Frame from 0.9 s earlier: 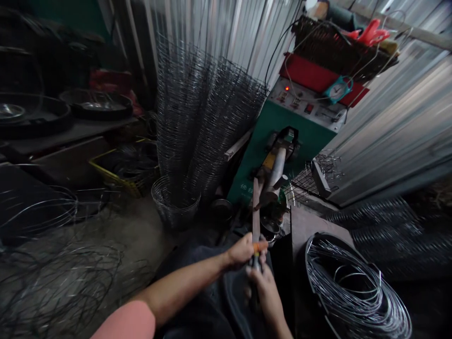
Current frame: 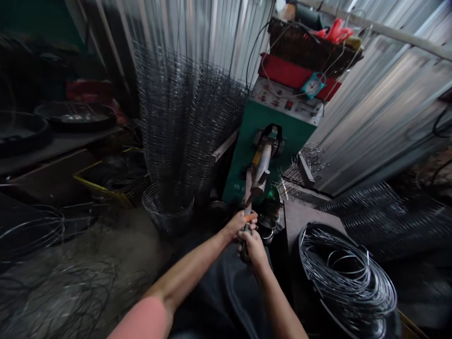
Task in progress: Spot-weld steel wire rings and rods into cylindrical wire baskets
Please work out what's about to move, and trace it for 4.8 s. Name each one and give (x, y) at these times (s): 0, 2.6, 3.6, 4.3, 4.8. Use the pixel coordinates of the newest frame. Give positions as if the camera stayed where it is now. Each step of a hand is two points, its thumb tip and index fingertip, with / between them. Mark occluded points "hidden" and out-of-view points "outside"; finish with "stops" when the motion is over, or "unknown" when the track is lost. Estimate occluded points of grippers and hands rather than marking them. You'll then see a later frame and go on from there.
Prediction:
curved wire basket frame: hidden (171, 191) (237, 272) stops
left hand: (263, 224)/(255, 226) (156, 182)/(155, 181) (243, 267)/(235, 247) (236, 267)/(234, 252) (238, 267)/(233, 253)
right hand: (242, 244)/(242, 243) (275, 270)/(276, 260) (256, 270)/(254, 267) unknown

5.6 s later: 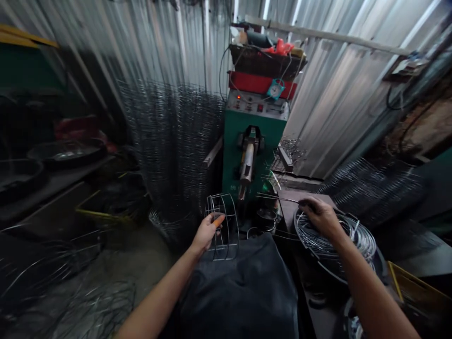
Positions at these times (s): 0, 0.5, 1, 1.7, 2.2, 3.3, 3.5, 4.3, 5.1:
curved wire basket frame: (223, 227) (222, 223) (222, 225) (227, 220) (228, 216) (230, 213) (229, 214) (228, 209) (228, 209)
pair of curved steel wires: (281, 203) (260, 201) (258, 207) (255, 206) (255, 204) (261, 208) (256, 204) (252, 203) (252, 203)
left hand: (226, 216)/(223, 215) (226, 211)/(223, 211) (226, 213)/(224, 213) (231, 206)/(229, 207) (232, 202)/(229, 204) (234, 198)/(231, 200) (234, 199)/(230, 201) (233, 196)/(229, 197) (234, 193)/(229, 194)
right hand: (300, 206)/(298, 203) (276, 207)/(273, 204) (274, 213)/(273, 214) (265, 208)/(265, 209) (265, 205)/(264, 206) (280, 221)/(279, 217) (266, 208)/(264, 209) (259, 202)/(258, 204) (258, 198)/(257, 201)

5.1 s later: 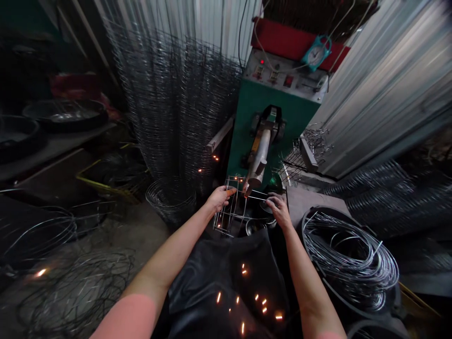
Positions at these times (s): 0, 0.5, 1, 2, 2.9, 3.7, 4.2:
curved wire basket frame: (231, 207) (214, 240) (227, 272) (225, 238) (225, 236) (232, 225) (235, 219)
pair of curved steel wires: (259, 203) (257, 229) (283, 244) (262, 233) (259, 228) (255, 216) (257, 210)
left hand: (239, 189)/(234, 189) (205, 219)/(210, 218) (198, 235)/(215, 238) (226, 234)/(221, 222) (225, 227)/(223, 216) (234, 211)/(228, 207) (236, 203)/(231, 202)
right hand: (267, 199)/(266, 202) (274, 247)/(277, 226) unknown

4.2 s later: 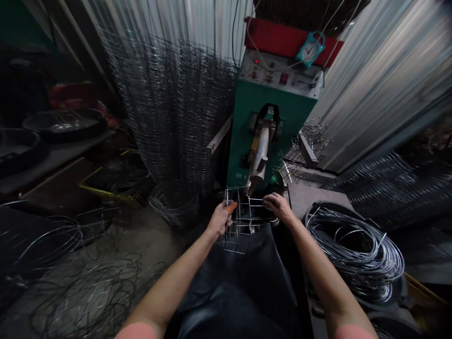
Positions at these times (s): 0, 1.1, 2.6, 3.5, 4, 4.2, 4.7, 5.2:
curved wire basket frame: (238, 219) (238, 213) (233, 234) (235, 213) (237, 210) (231, 214) (236, 273) (232, 321)
pair of curved steel wires: (259, 209) (259, 204) (257, 213) (258, 198) (259, 196) (258, 199) (242, 220) (261, 197)
left hand: (238, 203)/(233, 202) (239, 198)/(233, 197) (232, 214)/(228, 215) (237, 197)/(230, 201) (238, 192)/(232, 196) (229, 200)/(226, 200) (216, 219)/(210, 193) (244, 201)/(247, 188)
right hand: (264, 201)/(262, 202) (263, 202)/(266, 205) (260, 213)/(264, 217) (259, 193)/(262, 195) (261, 191)/(264, 192) (271, 201)/(274, 202) (257, 227)/(260, 228) (293, 212)/(287, 199)

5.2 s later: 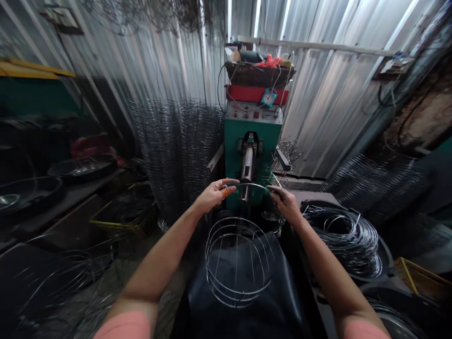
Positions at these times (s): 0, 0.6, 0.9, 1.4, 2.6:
curved wire basket frame: (238, 273) (239, 291) (240, 294) (241, 280) (240, 277)
pair of curved steel wires: (247, 187) (240, 205) (241, 206) (241, 201) (240, 201)
left hand: (235, 188)/(238, 183) (232, 208)/(235, 202) (232, 208)/(237, 203) (231, 205)/(238, 198) (231, 203)/(237, 198)
right hand: (270, 194)/(266, 187) (254, 210)/(250, 205) (255, 211)/(250, 206) (254, 205)/(249, 202) (252, 202)/(250, 202)

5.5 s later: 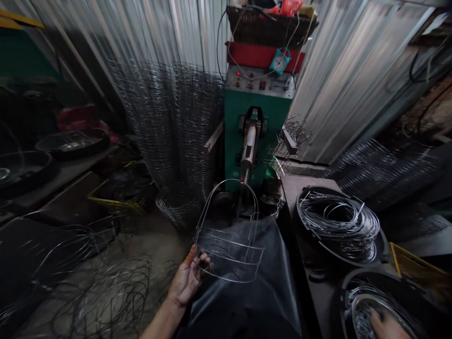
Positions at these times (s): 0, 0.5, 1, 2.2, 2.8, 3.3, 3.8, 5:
curved wire basket frame: (228, 254) (220, 245) (221, 228) (222, 215) (222, 211) (219, 211) (224, 218) hidden
pair of curved steel wires: (230, 189) (246, 206) (244, 198) (240, 192) (239, 187) (234, 188) (238, 188) hidden
small metal wire hook: hidden (279, 217) (252, 197) (246, 190) (245, 184) hidden hidden hidden
left hand: (197, 253)/(202, 253) (213, 243)/(206, 238) (219, 228)/(210, 225) (220, 210)/(212, 212) (221, 203)/(213, 205) (221, 202)/(212, 205) (210, 206)/(212, 204) unknown

